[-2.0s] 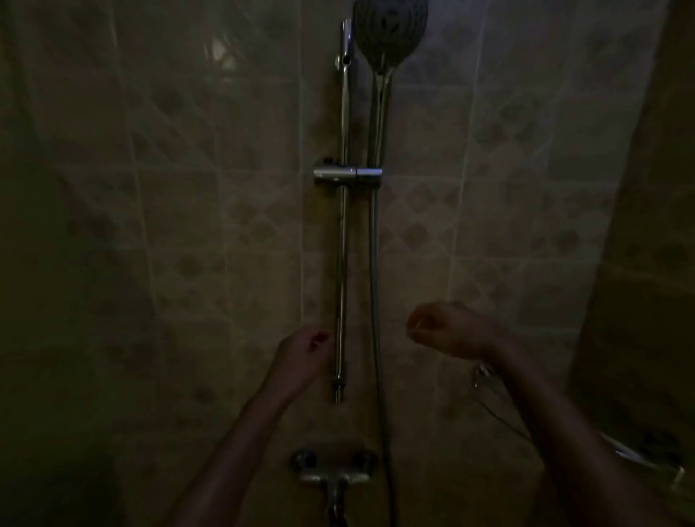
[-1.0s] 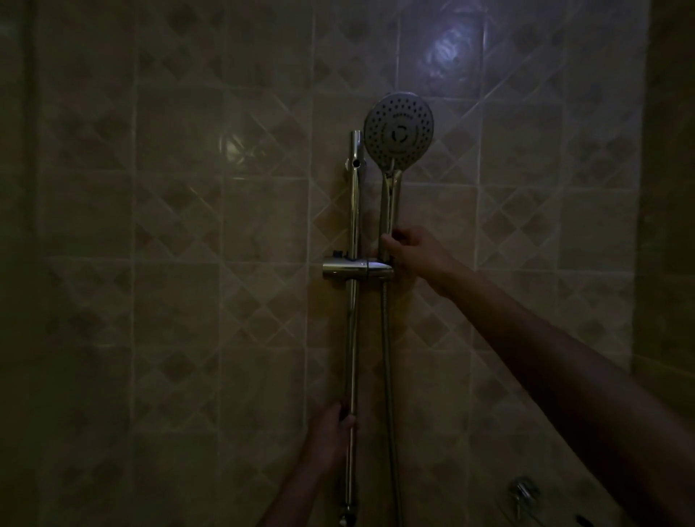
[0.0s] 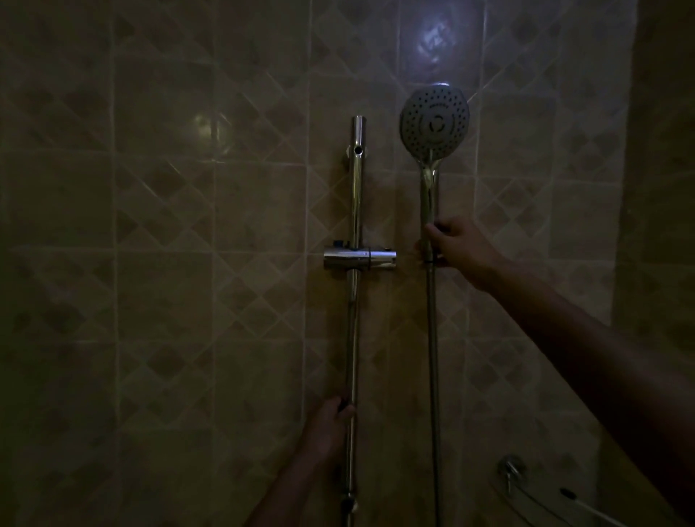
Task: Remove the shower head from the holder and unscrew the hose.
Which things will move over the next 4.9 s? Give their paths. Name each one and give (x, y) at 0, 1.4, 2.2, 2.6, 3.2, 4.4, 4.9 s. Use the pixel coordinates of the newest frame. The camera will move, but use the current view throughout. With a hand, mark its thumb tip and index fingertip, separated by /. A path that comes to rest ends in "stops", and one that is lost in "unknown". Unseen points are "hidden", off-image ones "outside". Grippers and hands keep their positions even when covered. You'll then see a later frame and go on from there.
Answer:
chrome handheld shower head: (432, 153) outside outside outside outside outside outside
flexible metal shower hose: (438, 500) outside outside outside outside outside outside
left hand: (349, 406)/(349, 408) outside outside outside outside outside outside
right hand: (427, 227)/(419, 241) outside outside outside outside outside outside

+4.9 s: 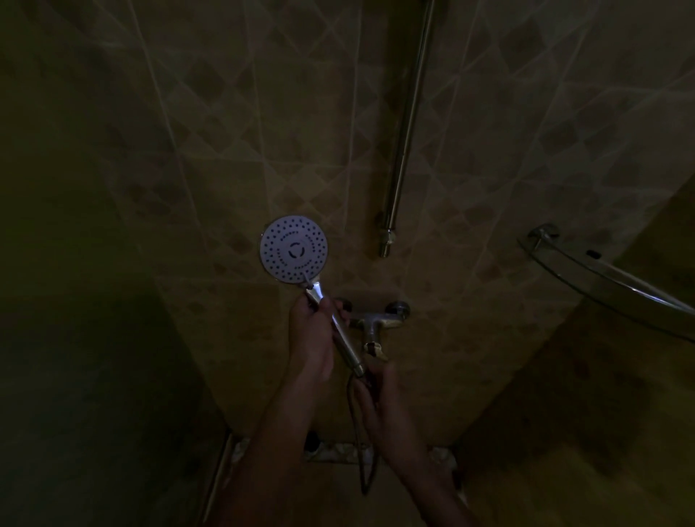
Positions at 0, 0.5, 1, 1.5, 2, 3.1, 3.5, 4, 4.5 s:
flexible metal shower hose: (367, 488) (368, 494) (359, 498) (366, 502) (365, 492) (366, 484) (361, 481) (374, 491) (374, 487)
left hand: (327, 296)/(332, 294) (328, 299)/(332, 298) (329, 300)/(335, 299) (328, 296)/(334, 297) (321, 284)/(325, 291) (326, 288)/(328, 287) (326, 290)/(328, 288) (329, 287)/(331, 286) (329, 280)/(330, 280)
right hand: (358, 380)/(364, 369) (355, 382)/(362, 380) (351, 380)/(358, 391) (367, 373)/(349, 373) (353, 365)/(357, 367) (352, 368)/(363, 372) (362, 358)/(349, 375) (364, 353)/(348, 364) (359, 374)/(375, 372)

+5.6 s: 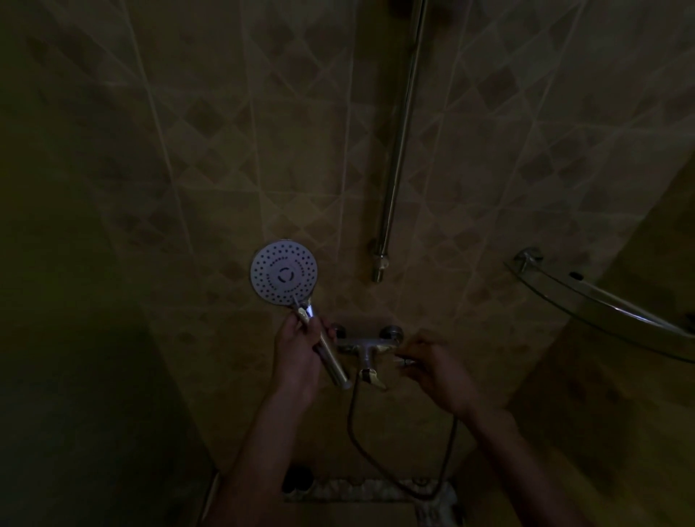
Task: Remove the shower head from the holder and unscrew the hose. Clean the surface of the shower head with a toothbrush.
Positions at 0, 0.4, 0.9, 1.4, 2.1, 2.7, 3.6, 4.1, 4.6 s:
chrome handheld shower head: (298, 300) (314, 292) (322, 280) (318, 233) (304, 226) (321, 238) (376, 264) (418, 286) (433, 307)
flexible metal shower hose: (428, 495) (402, 465) (433, 369) (442, 310) (424, 295) (421, 304) (423, 260) stops
white toothbrush with dark bristles: (619, 301) (619, 301) (619, 301) (619, 301) (619, 301) (619, 301) (619, 301) (619, 301) (641, 297)
left hand: (319, 317)/(318, 308) (335, 314)/(335, 305) (351, 304)/(345, 297) (343, 260)/(346, 254) (327, 249)/(331, 245) (343, 265)/(349, 257) (396, 293)/(399, 279) (434, 313)/(440, 308) (445, 336)/(453, 332)
right hand: (400, 368)/(391, 355) (443, 284)/(440, 280) (491, 119)/(483, 137) outside outside outside (618, 181)/(602, 168) (678, 300)/(669, 296) (651, 306)/(652, 305)

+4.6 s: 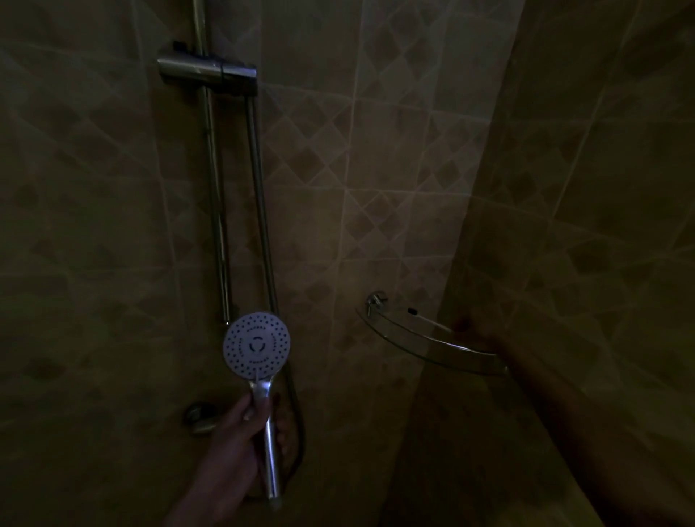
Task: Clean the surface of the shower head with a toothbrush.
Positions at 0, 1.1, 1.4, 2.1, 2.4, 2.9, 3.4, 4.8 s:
chrome handheld shower head: (260, 375) (205, 505) outside outside outside outside outside outside
white toothbrush with dark bristles: (443, 327) (268, 497) outside (235, 502) outside outside outside (270, 515)
left hand: (274, 403)/(281, 398) outside outside outside outside outside outside outside
right hand: (462, 331)/(466, 328) (281, 508)/(276, 518) outside (231, 499)/(249, 525) outside outside outside (272, 518)/(276, 523)

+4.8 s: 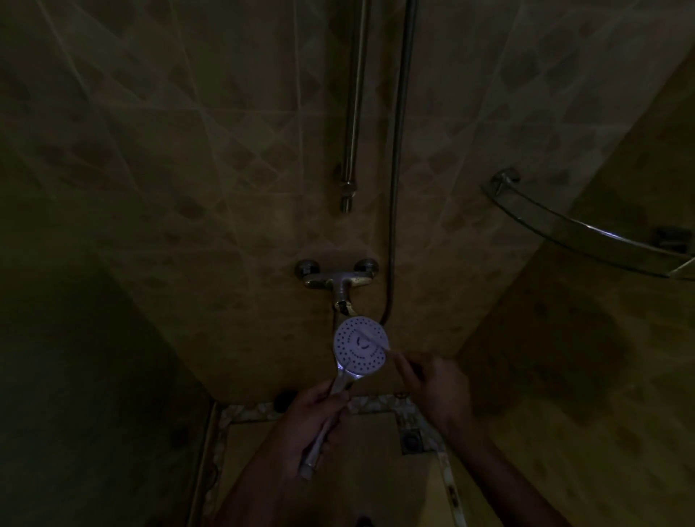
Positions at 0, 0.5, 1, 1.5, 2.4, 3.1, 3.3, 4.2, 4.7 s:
chrome handheld shower head: (350, 368) (346, 360) (344, 356) (346, 353) (356, 354) (344, 360) (340, 360) (345, 356) (347, 353)
white toothbrush with dark bristles: (393, 353) (390, 350) (392, 349) (402, 345) (417, 346) (396, 353) (387, 371) (389, 354) (381, 359)
left hand: (348, 395)/(353, 401) (347, 386)/(349, 391) (344, 383)/(348, 390) (345, 379)/(347, 389) (354, 382)/(355, 394) (343, 384)/(345, 395) (341, 387)/(340, 397) (345, 382)/(345, 391) (349, 378)/(353, 383)
right hand: (396, 355)/(395, 360) (394, 352)/(398, 360) (394, 349)/(395, 359) (403, 345)/(402, 351) (419, 345)/(417, 356) (396, 352)/(398, 362) (389, 369)/(393, 375) (393, 351)/(403, 362) (381, 357)/(395, 374)

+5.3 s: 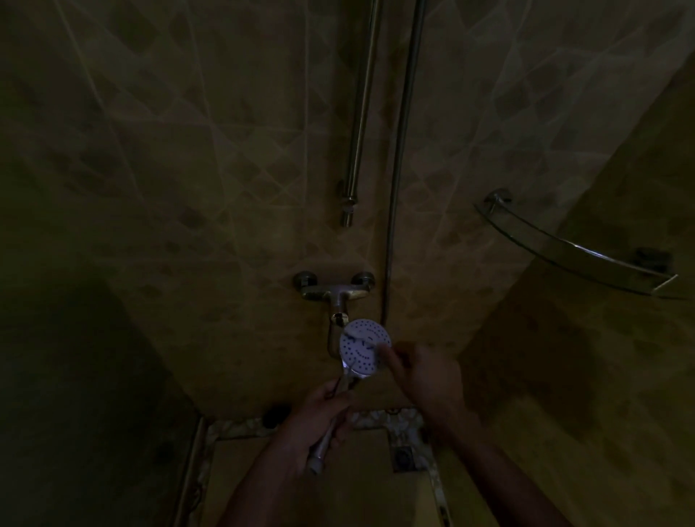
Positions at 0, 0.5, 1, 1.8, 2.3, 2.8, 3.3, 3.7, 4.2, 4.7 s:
chrome handheld shower head: (354, 368) (356, 371) (360, 368) (360, 364) (361, 366) (359, 362) (356, 353) (353, 353) (355, 353) (357, 357)
white toothbrush with dark bristles: (384, 350) (386, 348) (402, 339) (399, 368) (407, 359) (411, 351) (413, 341) (408, 349) (405, 357) (388, 357)
left hand: (355, 395)/(359, 398) (358, 397)/(362, 401) (361, 394)/(367, 398) (361, 389)/(364, 396) (361, 392)/(363, 397) (360, 386)/(363, 395) (358, 379)/(358, 390) stops
right hand: (382, 345)/(400, 367) (385, 342)/(400, 356) (398, 333)/(411, 353) (399, 366)/(416, 386) (410, 360)/(418, 376) (412, 349)/(424, 374) (417, 339)/(418, 354) (411, 348)/(414, 360) (411, 359)/(410, 371) (386, 353)/(403, 370)

